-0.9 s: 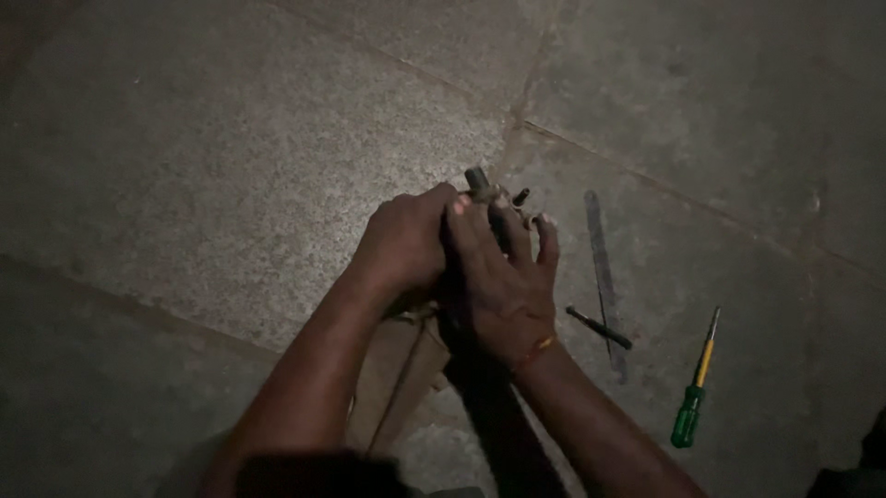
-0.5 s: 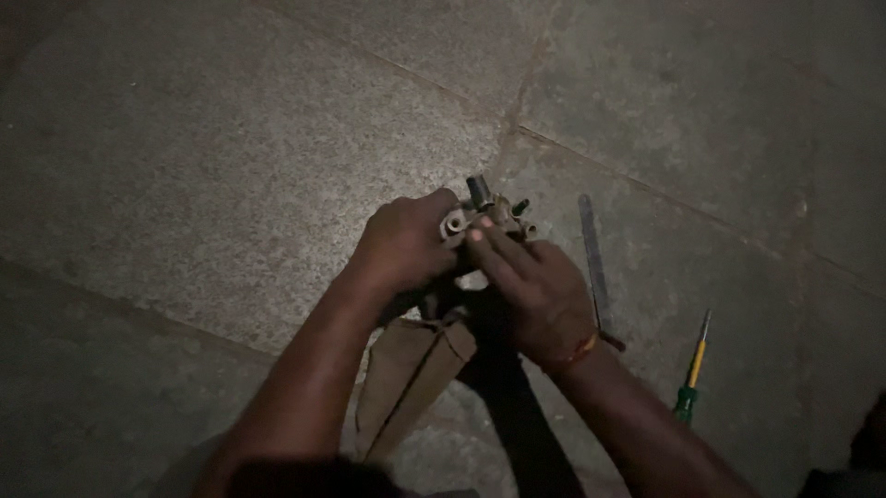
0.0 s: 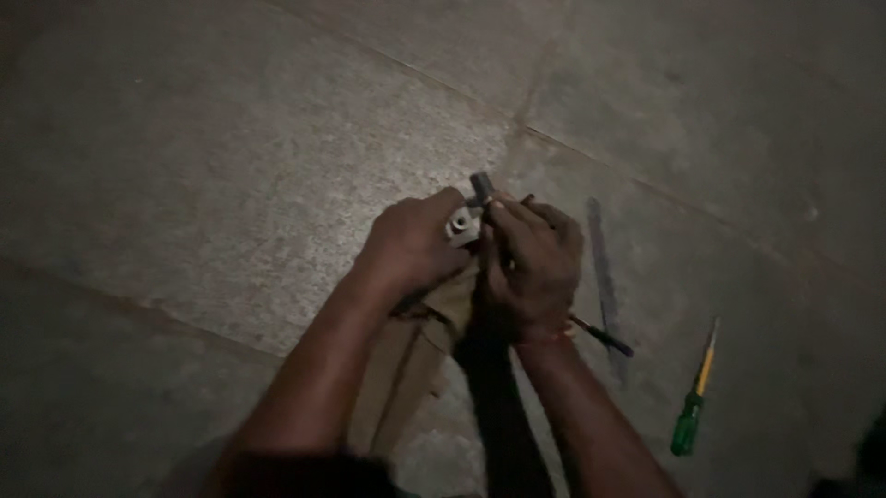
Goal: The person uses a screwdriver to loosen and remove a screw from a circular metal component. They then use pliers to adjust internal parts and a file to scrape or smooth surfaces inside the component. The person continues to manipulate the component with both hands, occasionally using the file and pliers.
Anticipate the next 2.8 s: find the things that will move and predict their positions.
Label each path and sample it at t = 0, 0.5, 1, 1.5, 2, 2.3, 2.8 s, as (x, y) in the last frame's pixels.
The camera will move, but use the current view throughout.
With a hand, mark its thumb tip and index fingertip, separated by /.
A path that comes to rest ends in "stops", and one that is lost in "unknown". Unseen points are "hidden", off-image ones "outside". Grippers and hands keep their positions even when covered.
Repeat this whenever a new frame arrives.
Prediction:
left hand: (463, 258)/(460, 213) (475, 261)/(459, 218) (457, 240)/(458, 208) (468, 248)/(457, 212) (472, 254)/(459, 215) (478, 252)/(459, 216) (471, 259)/(460, 217)
right hand: (489, 231)/(494, 207) (514, 259)/(508, 221) (488, 220)/(508, 196) (482, 276)/(484, 258) (495, 226)/(512, 202) (491, 234)/(517, 215) (517, 268)/(521, 255)

